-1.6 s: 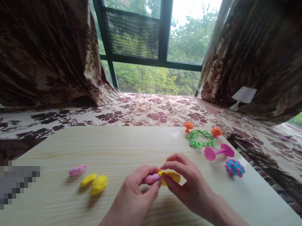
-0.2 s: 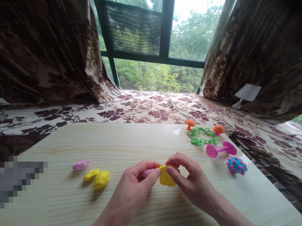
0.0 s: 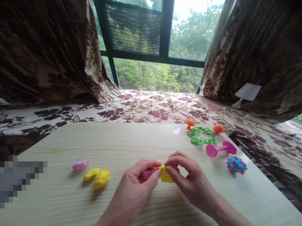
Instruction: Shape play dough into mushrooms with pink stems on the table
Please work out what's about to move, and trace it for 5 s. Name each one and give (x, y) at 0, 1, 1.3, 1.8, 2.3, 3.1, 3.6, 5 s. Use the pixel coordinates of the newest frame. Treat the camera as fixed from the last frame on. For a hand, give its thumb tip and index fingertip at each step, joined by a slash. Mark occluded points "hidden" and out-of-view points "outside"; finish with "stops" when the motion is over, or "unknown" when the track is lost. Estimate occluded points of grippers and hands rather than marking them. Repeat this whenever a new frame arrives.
yellow play dough mushroom cap with pink stem: (165, 175) (167, 182) (164, 177) (166, 173) (167, 173) (167, 176) (170, 186) (160, 160)
left hand: (163, 170)/(165, 166) (164, 172)/(169, 172) (161, 170)/(162, 174) (159, 163)/(166, 173) (164, 168)/(168, 167) (163, 172)/(165, 165) (167, 178)/(169, 179) (150, 155)/(153, 157)
right hand: (170, 169)/(167, 170) (166, 171)/(162, 174) (168, 167)/(164, 169) (172, 164)/(167, 169) (172, 164)/(167, 168) (170, 166)/(164, 168) (171, 171)/(171, 178) (166, 166)/(168, 160)

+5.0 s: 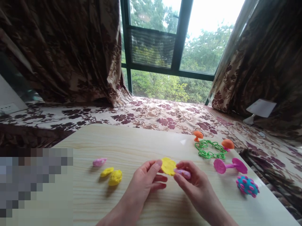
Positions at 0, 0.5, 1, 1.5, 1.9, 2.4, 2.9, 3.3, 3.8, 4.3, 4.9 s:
yellow play dough mushroom cap with pink stem: (170, 167) (179, 159) (177, 158) (171, 165) (165, 170) (169, 175) (168, 176) (169, 178) (170, 182) (169, 189) (173, 191)
left hand: (162, 161)/(163, 163) (151, 159)/(155, 159) (151, 161)/(156, 162) (154, 162)/(156, 161) (164, 172)/(168, 170) (169, 174)/(174, 171) (166, 173)/(172, 175) (169, 175)/(175, 175) (170, 178)/(174, 180) (169, 177)/(173, 183) (172, 181)/(175, 186)
right hand: (176, 173)/(178, 168) (185, 164)/(183, 158) (180, 168)/(182, 161) (182, 171)/(180, 165) (178, 176)/(177, 164) (173, 177)/(171, 182) (170, 180)/(172, 188) (173, 179)/(174, 187) (175, 177)/(175, 181) (175, 179)/(173, 184) (176, 177)/(175, 183)

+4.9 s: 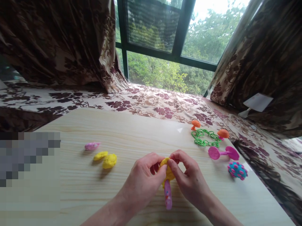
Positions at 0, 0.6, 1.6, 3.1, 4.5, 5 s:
yellow play dough mushroom cap with pink stem: (168, 175) (166, 162) (168, 168) (168, 172) (165, 175) (161, 172)
left hand: (168, 165)/(171, 170) (167, 162)/(172, 156) (168, 159)/(170, 158) (168, 159)/(173, 155) (168, 160)/(172, 159) (169, 164)/(171, 165)
right hand: (171, 161)/(171, 167) (174, 164)/(172, 162) (172, 163)/(169, 159) (175, 157)/(171, 163) (169, 165)/(167, 166) (175, 164)/(172, 149)

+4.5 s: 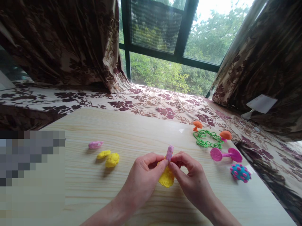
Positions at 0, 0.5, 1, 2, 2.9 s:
yellow play dough mushroom cap with pink stem: (167, 175) (163, 172) (164, 152) (166, 153) (166, 156)
left hand: (170, 160)/(173, 159) (170, 164)/(172, 165) (166, 158)/(168, 153) (168, 157)/(174, 156) (167, 161)/(173, 163)
right hand: (171, 165)/(168, 166) (177, 164)/(174, 149) (172, 166)/(173, 158) (174, 165)/(175, 158) (173, 166)/(172, 166)

